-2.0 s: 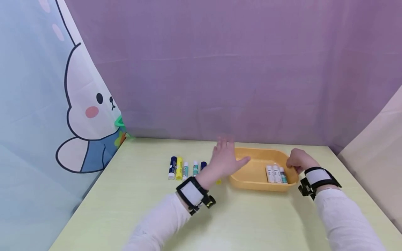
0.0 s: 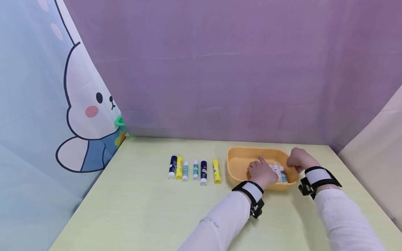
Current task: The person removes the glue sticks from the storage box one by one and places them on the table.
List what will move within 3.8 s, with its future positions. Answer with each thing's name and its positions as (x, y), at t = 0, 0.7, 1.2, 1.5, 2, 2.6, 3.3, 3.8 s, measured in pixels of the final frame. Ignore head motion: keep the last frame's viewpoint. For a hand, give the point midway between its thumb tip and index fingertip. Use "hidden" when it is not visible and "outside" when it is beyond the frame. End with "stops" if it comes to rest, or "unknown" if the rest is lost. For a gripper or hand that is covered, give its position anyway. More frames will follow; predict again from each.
white glue stick: (271, 172) (271, 172) (272, 172) (272, 173) (272, 172) (264, 170) (255, 163) (251, 158)
left hand: (267, 166) (270, 177) unknown

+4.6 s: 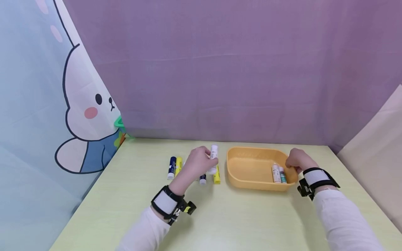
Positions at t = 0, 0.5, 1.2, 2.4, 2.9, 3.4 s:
white glue stick: hidden (197, 172) (192, 188) (193, 192) stops

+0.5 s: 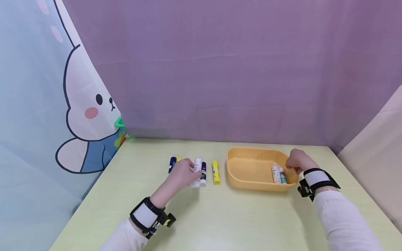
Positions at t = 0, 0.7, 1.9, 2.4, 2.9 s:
white glue stick: (197, 172) (191, 188) (192, 192) stops
left hand: (197, 172) (191, 188) (192, 195) stops

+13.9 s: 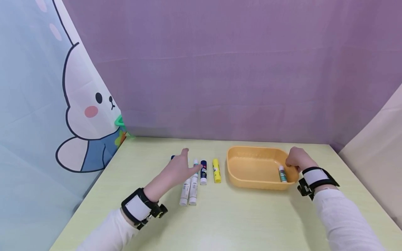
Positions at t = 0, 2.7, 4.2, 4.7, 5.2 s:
left hand: (193, 157) (284, 170) unknown

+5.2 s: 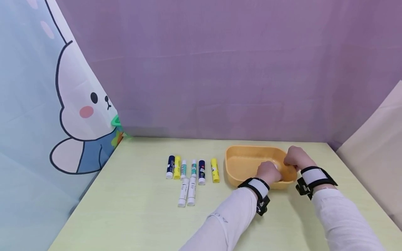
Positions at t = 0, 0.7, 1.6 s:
small teal and white glue stick: hidden (270, 160) (223, 141)
left hand: (277, 177) (270, 168) (225, 154)

